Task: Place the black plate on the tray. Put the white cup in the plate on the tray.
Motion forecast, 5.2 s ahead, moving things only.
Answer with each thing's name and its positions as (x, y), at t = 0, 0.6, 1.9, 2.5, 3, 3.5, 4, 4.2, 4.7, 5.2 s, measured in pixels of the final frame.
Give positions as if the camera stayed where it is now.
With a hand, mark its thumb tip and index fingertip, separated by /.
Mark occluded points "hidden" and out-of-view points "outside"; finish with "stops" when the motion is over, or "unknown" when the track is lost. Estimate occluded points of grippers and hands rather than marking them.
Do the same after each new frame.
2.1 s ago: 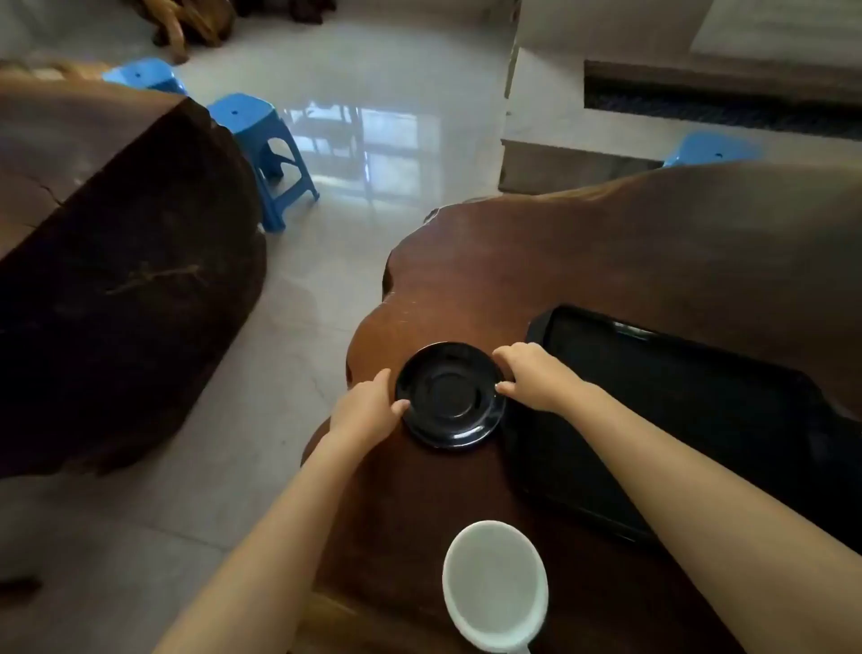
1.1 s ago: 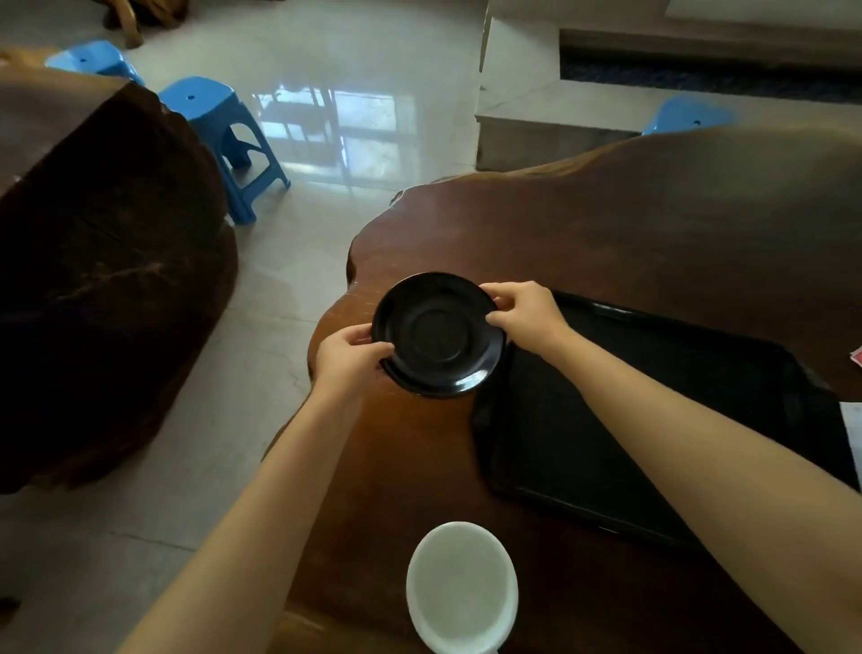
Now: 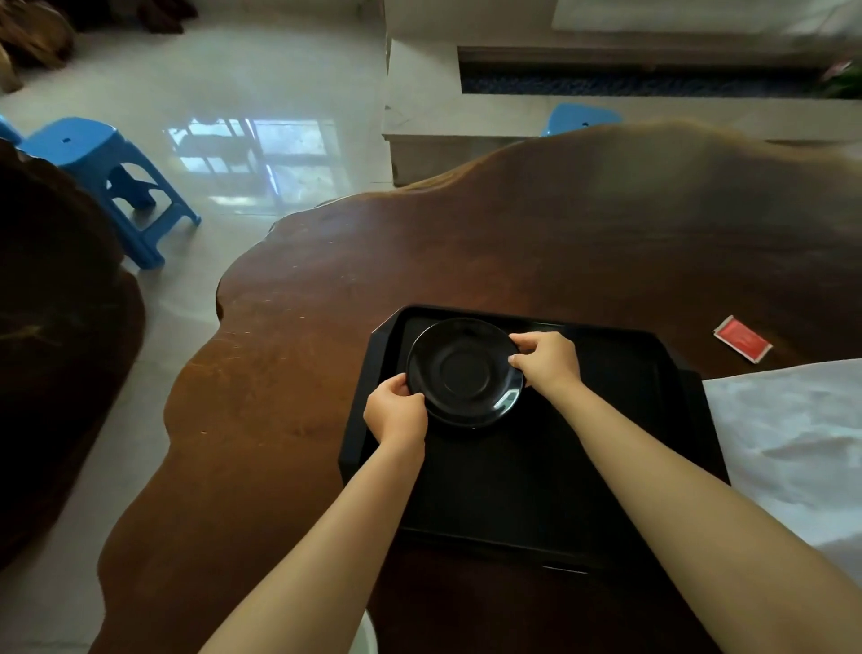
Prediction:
white cup: (365, 638) (365, 638) (365, 638) (345, 622) (342, 597) (343, 600) (379, 573) (432, 511) (484, 335) (473, 347)
left hand: (417, 398)/(403, 376) (422, 394)/(403, 373) outside/(267, 565) outside/(295, 600) outside/(286, 587) outside/(263, 613) outside/(317, 582) (352, 612)/(389, 508) (417, 345)/(426, 338) (411, 350)/(420, 336)
right hand: (511, 360)/(511, 337) (510, 357)/(512, 334) outside/(404, 609) outside outside outside/(350, 576) outside/(408, 571) (434, 653)/(442, 489) (485, 397)/(509, 317) (464, 391)/(496, 331)

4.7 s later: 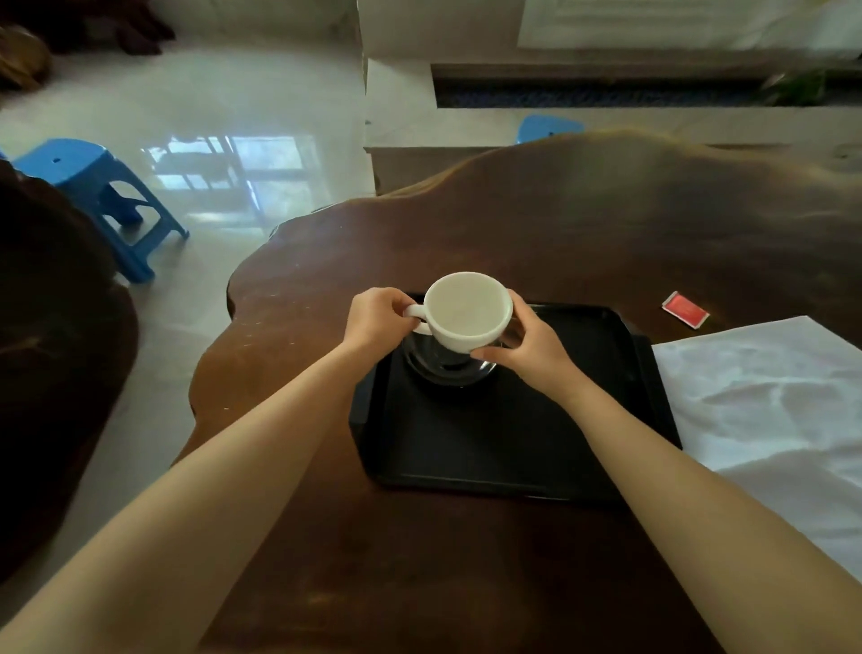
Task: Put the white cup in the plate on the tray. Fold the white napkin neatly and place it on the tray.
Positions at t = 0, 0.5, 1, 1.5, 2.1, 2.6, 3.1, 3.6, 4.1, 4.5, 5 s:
white cup: (467, 312) (458, 327) stops
white cloth napkin: (778, 425) (778, 425) (778, 425) (778, 425) (778, 425) (778, 425) (778, 425) (778, 425) (779, 485) (803, 484) (827, 477)
left hand: (411, 318)/(419, 312) (405, 329)/(413, 317) (405, 327)/(417, 318) (403, 330)/(415, 314) (405, 341)/(412, 321) (587, 409)/(576, 364) (802, 518)/(772, 470) (834, 540)/(806, 506) (787, 482)/(754, 427) (787, 479)/(748, 429) (779, 477)/(740, 431)
right hand: (470, 354)/(486, 290) (453, 360)/(477, 309) (455, 362)/(482, 311) (456, 366)/(480, 314) (513, 367)/(544, 326) (659, 433)/(681, 391) outside outside outside outside outside

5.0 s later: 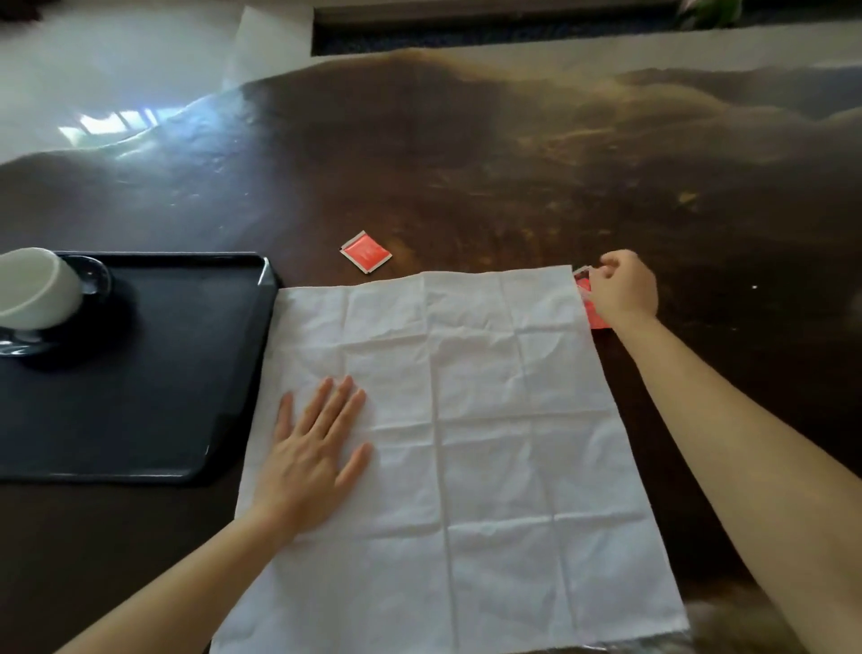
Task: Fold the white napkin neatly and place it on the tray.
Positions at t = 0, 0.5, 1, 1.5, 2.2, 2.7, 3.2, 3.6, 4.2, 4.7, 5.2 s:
white cloth napkin: (439, 438) (439, 438) (439, 438) (439, 438) (447, 440) (372, 473) (357, 461) (361, 459) (344, 450) (345, 450) (343, 459)
left hand: (367, 439)/(358, 388) (366, 368)/(348, 329) (376, 376)/(361, 336) (333, 478)/(321, 420) (347, 635)/(369, 556) (408, 530)/(423, 470) (320, 361)/(323, 365) (322, 331)/(331, 314) (249, 348)/(265, 340) outside outside/(222, 637)
right hand: (596, 267)/(604, 256) (406, 357)/(411, 320) (489, 343)/(501, 306) (549, 459)/(556, 405) (616, 510)/(648, 497) (447, 412)/(446, 438) (269, 546)/(285, 506) (259, 624)/(273, 611) outside (249, 649)/(247, 648) outside

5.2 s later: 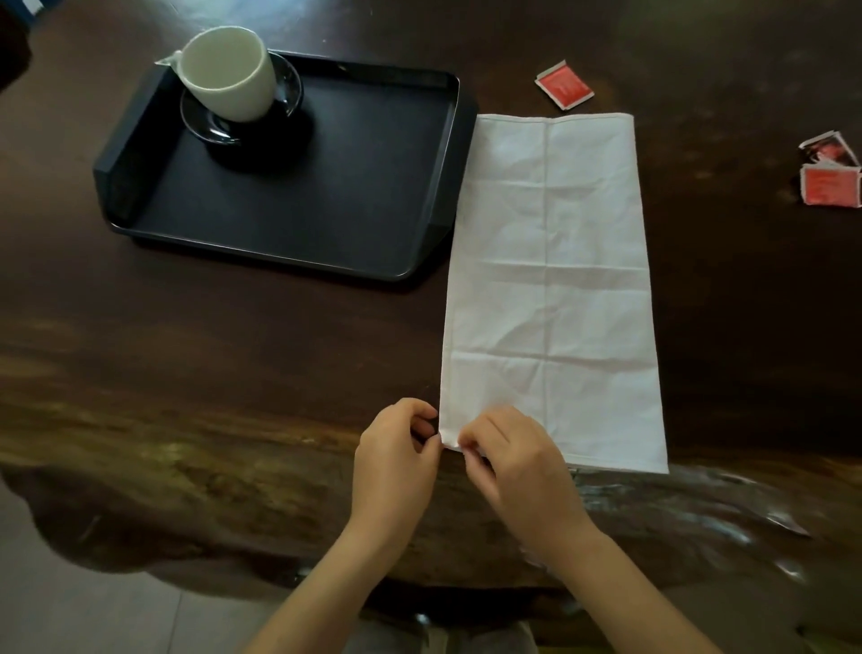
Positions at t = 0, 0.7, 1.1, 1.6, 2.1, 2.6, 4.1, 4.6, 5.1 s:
white cloth napkin: (552, 286) (550, 286) (624, 328) (571, 342) (631, 317) (644, 313) (641, 322) (678, 291) (648, 277)
left hand: (443, 430)/(440, 411) (446, 423)/(440, 401) (452, 378)/(452, 353) (530, 328)/(505, 276) (594, 264)/(577, 218) (597, 279)/(574, 238) (448, 397)/(470, 388) (479, 274)/(467, 298) (470, 242)/(457, 253)
right hand: (467, 449)/(469, 448) (496, 402)/(500, 349) (520, 408)/(569, 374) (601, 320)/(608, 272) (614, 265)/(618, 225) (688, 289)/(700, 252) (820, 447)/(804, 400) outside (823, 222)/(825, 236)

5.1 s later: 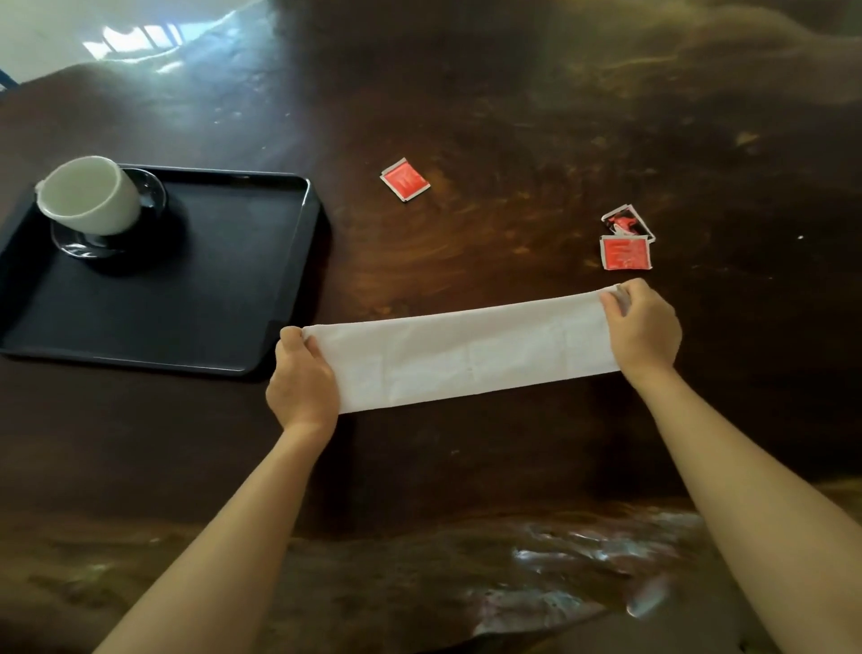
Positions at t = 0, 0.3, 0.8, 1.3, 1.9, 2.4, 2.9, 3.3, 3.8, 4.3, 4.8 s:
white cloth napkin: (469, 351) (473, 354) (473, 354) (473, 354) (472, 358) (428, 368) (422, 369) (420, 369) (427, 391) (464, 398) (478, 402)
left hand: (303, 336)/(299, 344) (344, 363)/(319, 329) (386, 348)/(351, 315) (382, 351)/(339, 315) (441, 359)/(422, 310) (458, 382)/(447, 333) (452, 382)/(444, 336) (376, 378)/(347, 336) (331, 384)/(293, 375) (435, 412)/(438, 374) (459, 435)/(461, 391)
right hand: (611, 289)/(619, 299) (546, 289)/(564, 257) (446, 351)/(446, 308) (561, 325)/(574, 285) (620, 344)/(649, 333) (484, 363)/(487, 348) (469, 363)/(470, 331) (469, 365)/(470, 319) (472, 410)/(487, 360) (485, 403)/(493, 360) (499, 418)/(516, 373)

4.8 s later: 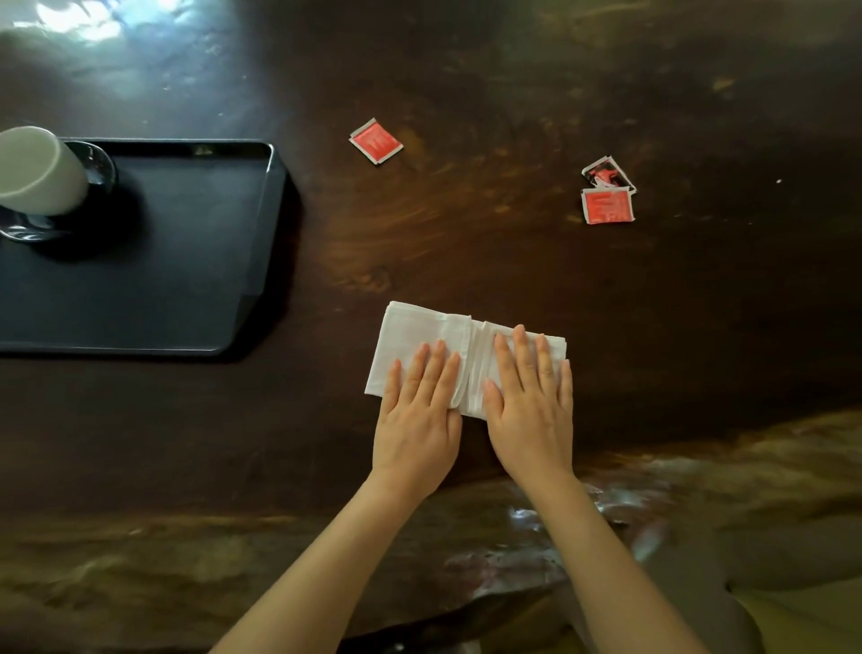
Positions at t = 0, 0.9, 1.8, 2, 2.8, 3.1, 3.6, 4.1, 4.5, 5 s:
white cloth napkin: (467, 364) (466, 363) (441, 348) (444, 347) (441, 365) (443, 369) stops
left hand: (450, 399)/(449, 355) (466, 389)/(449, 341) (440, 416)/(450, 372) (479, 445)/(464, 401) (422, 417)/(393, 381) (411, 419)/(398, 375) (406, 418)/(402, 378) (404, 374)/(388, 340) (434, 365)/(426, 321) (387, 382)/(366, 341)
right hand: (490, 378)/(504, 332) (497, 323)/(490, 299) (450, 272)/(450, 256) (444, 289)/(443, 269) (470, 377)/(455, 356) (478, 398)/(461, 382) (473, 418)/(467, 393) (458, 356)/(477, 305) (447, 375)/(476, 319) (488, 384)/(522, 333)

